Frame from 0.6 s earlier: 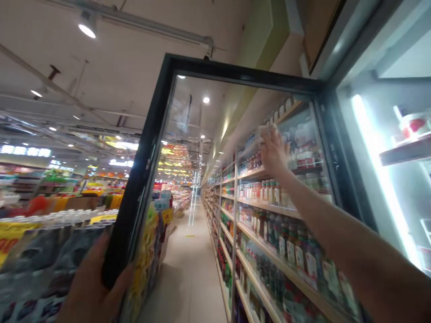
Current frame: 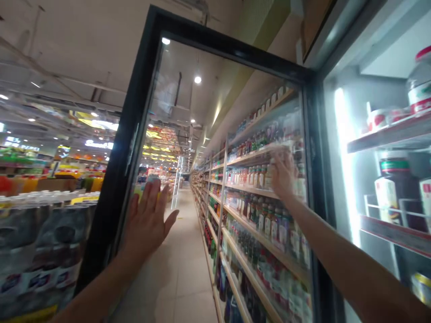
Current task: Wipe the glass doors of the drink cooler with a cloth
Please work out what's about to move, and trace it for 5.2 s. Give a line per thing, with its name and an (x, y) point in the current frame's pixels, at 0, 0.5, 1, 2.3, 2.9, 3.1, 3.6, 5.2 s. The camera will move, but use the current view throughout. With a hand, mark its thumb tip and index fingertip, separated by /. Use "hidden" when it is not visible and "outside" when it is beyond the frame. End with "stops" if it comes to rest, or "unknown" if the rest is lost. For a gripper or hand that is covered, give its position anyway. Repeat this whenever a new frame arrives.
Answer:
crumpled grey cloth: (280, 153) (218, 194) (200, 196) (154, 190) (243, 200) (187, 134) (206, 132) (216, 220)
black-framed glass cooler door: (219, 193) (224, 207) (235, 201) (234, 198) (234, 196) (235, 195) (235, 197) (238, 202)
left hand: (175, 210)/(167, 185) (172, 223)/(169, 198) (203, 222)/(196, 195) (188, 218)/(182, 196) (232, 194)/(237, 176) (211, 148)/(200, 132) (215, 146)/(213, 127) (210, 235)/(219, 215)
right hand: (271, 170)/(269, 157) (230, 213)/(222, 200) (200, 223)/(196, 200) (279, 219)/(278, 202) (280, 218)/(278, 203) (279, 219)/(279, 203) (276, 191)/(279, 177) (273, 195)/(279, 178)

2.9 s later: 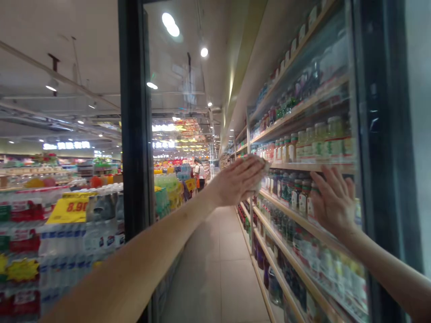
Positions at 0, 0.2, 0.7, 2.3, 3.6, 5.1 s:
crumpled grey cloth: (257, 172) (180, 104) (200, 97) (231, 196) (223, 102) (278, 72)
black-framed glass cooler door: (251, 170) (251, 168) (251, 170) (255, 176) (241, 153) (245, 160)
left hand: (242, 166)/(247, 144) (211, 116)/(196, 100) (213, 112)/(209, 89) (225, 211)/(233, 191) (224, 136)/(214, 104) (178, 158)/(172, 142)
right hand: (312, 191)/(310, 173) (311, 193)/(311, 173) (304, 158)/(310, 138) (300, 163)/(309, 140) (222, 112)/(218, 85) (257, 93)/(264, 78)

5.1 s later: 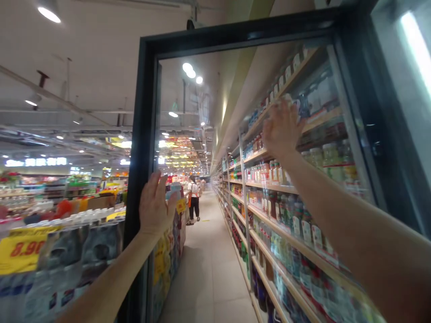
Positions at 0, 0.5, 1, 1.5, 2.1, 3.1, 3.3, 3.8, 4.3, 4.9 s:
crumpled grey cloth: (284, 107) (269, 163) (260, 216) (210, 248) (271, 248) (200, 269) (306, 259) (345, 277) (258, 293) (278, 260)
black-framed glass cooler door: (253, 193) (247, 200) (232, 201) (235, 202) (248, 206) (243, 214) (241, 220) (251, 212) (243, 213) (252, 214)
left hand: (175, 192)/(168, 173) (175, 211)/(169, 190) (178, 230)/(169, 207) (175, 252)/(171, 231) (172, 263)/(171, 241) (174, 298)/(169, 268) (175, 294)/(170, 265) outside/(163, 317) outside/(162, 320) outside/(168, 311)
right hand: (264, 124)/(268, 110) (262, 187)/(261, 168) (266, 239)/(261, 216) (238, 269)/(222, 247) (274, 276)/(266, 258) (193, 293)/(188, 275) (282, 274)/(285, 245) (319, 291)/(331, 263) outside/(263, 295) (265, 281)/(255, 257)

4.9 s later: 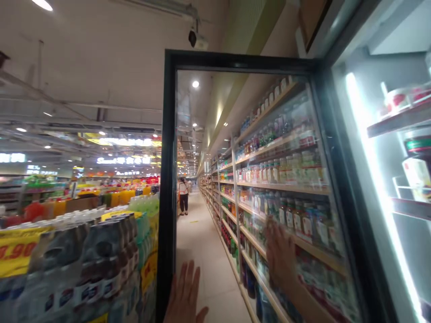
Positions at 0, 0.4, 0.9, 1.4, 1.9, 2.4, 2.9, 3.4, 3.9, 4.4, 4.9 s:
crumpled grey cloth: (273, 228) (213, 188) outside (227, 198) (289, 155) (301, 157) (246, 178) (302, 168) (265, 171) (220, 157) (222, 140)
black-framed glass cooler door: (253, 202) (259, 197) (264, 196) (262, 195) (255, 194) (259, 191) (256, 191) (261, 190) (267, 184) (263, 186) (260, 186)
left hand: (200, 297)/(198, 271) (199, 300)/(198, 272) outside/(166, 317) (177, 281)/(185, 252) (199, 256)/(197, 234) (210, 221)/(203, 202) (206, 224)/(203, 205) (201, 238)/(203, 218) (282, 189)/(271, 169) (238, 180)/(234, 162) (237, 158)/(231, 146)
right hand: (265, 244)/(259, 227) (218, 210)/(206, 196) outside (234, 218)/(222, 206) (273, 165)/(275, 154) (292, 169)/(292, 159) (261, 185)/(250, 175) (291, 180)/(289, 168) (294, 175)/(293, 157) (293, 177)/(292, 161) (292, 176)/(290, 162)

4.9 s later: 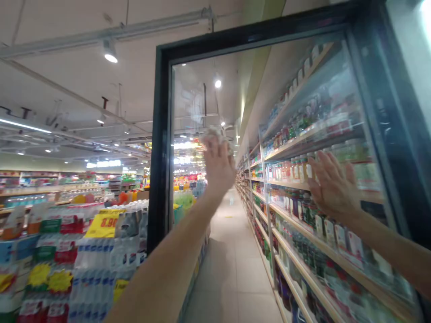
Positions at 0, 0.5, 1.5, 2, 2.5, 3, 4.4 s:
crumpled grey cloth: (214, 141) (256, 152) (247, 170) (211, 154) (207, 165) (231, 241) (220, 154)
black-framed glass cooler door: (266, 188) (269, 191) (272, 193) (270, 191) (268, 193) (276, 192) (273, 189)
left hand: (232, 159)/(227, 145) (261, 168)/(263, 152) (253, 187)/(256, 173) (232, 167)/(228, 155) (225, 177)/(223, 165) (221, 253)/(229, 240) (236, 173)/(233, 159)

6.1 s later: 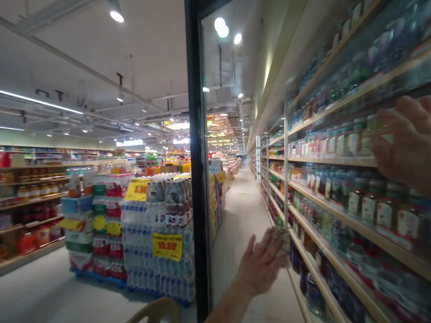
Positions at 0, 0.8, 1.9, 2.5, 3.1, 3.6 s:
crumpled grey cloth: (279, 242) (267, 216) (264, 231) (297, 200) (254, 155) (289, 153)
black-framed glass cooler door: (310, 166) (320, 161) (324, 166) (324, 163) (319, 163) (316, 159)
left hand: (270, 259)/(278, 244) (275, 238)/(282, 224) (272, 250)/(275, 234) (289, 216)/(299, 202) (268, 168)/(261, 150) (284, 166)/(288, 146)
right hand: (371, 140)/(380, 110) (370, 136)/(376, 111) (365, 139)/(371, 114) (366, 138)/(370, 115) (368, 137)/(373, 114) (371, 135)/(374, 115)

